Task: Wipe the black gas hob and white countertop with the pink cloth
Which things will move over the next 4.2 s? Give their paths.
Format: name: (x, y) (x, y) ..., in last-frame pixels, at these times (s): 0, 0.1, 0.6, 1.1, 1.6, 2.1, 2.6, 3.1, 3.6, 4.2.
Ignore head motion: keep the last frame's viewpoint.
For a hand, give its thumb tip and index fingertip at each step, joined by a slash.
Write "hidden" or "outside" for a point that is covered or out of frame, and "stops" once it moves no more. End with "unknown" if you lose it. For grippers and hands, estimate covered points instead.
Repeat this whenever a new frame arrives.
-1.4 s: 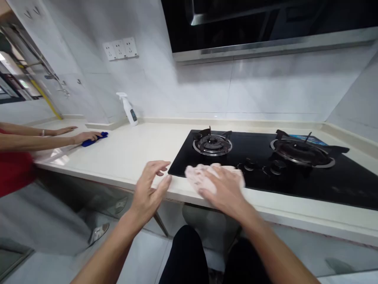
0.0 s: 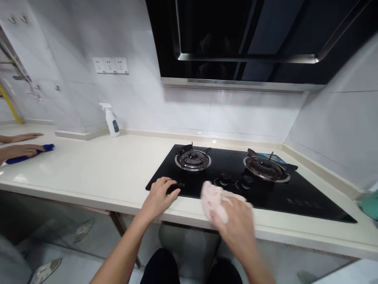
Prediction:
pink cloth: (219, 201) (187, 203) (254, 221) (212, 216) (167, 211) (194, 181) (175, 198) (275, 214) (261, 212) (247, 184)
left hand: (177, 190)/(176, 185) (176, 188)/(176, 184) (176, 187)/(175, 184) (176, 189)/(176, 185) (163, 212)/(164, 194) (171, 221)/(175, 203) (172, 209)/(174, 195) (169, 203)/(171, 194) (174, 200)/(176, 194) (174, 199)/(176, 195)
right hand: (214, 212)/(215, 205) (184, 215)/(188, 206) (271, 217)/(271, 211) unknown

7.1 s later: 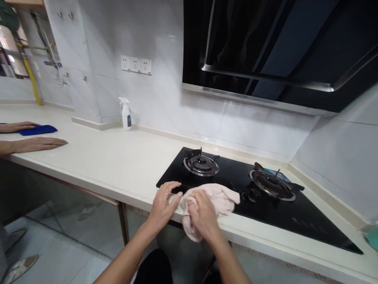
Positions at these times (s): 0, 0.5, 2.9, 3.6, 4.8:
pink cloth: (208, 204) (192, 196) (224, 221) (221, 202) (219, 219)
left hand: (179, 194)/(181, 186) (191, 208)/(192, 192) (229, 197)/(227, 201) (242, 211)/(224, 185) (235, 238)/(236, 216)
right hand: (193, 201)/(189, 201) (238, 200)/(233, 198) (262, 217)/(259, 216) (267, 214)/(262, 213) unknown

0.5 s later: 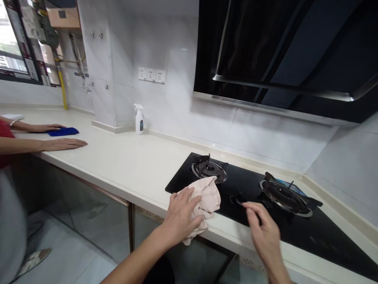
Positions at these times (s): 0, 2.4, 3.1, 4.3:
pink cloth: (201, 202) (233, 231) (230, 211) (227, 228)
left hand: (199, 215)/(201, 198) (239, 206)/(237, 211) (252, 222)/(233, 193) (245, 250)/(246, 227)
right hand: (248, 210)/(243, 207) (274, 231)/(271, 230) (280, 228)/(274, 227) unknown

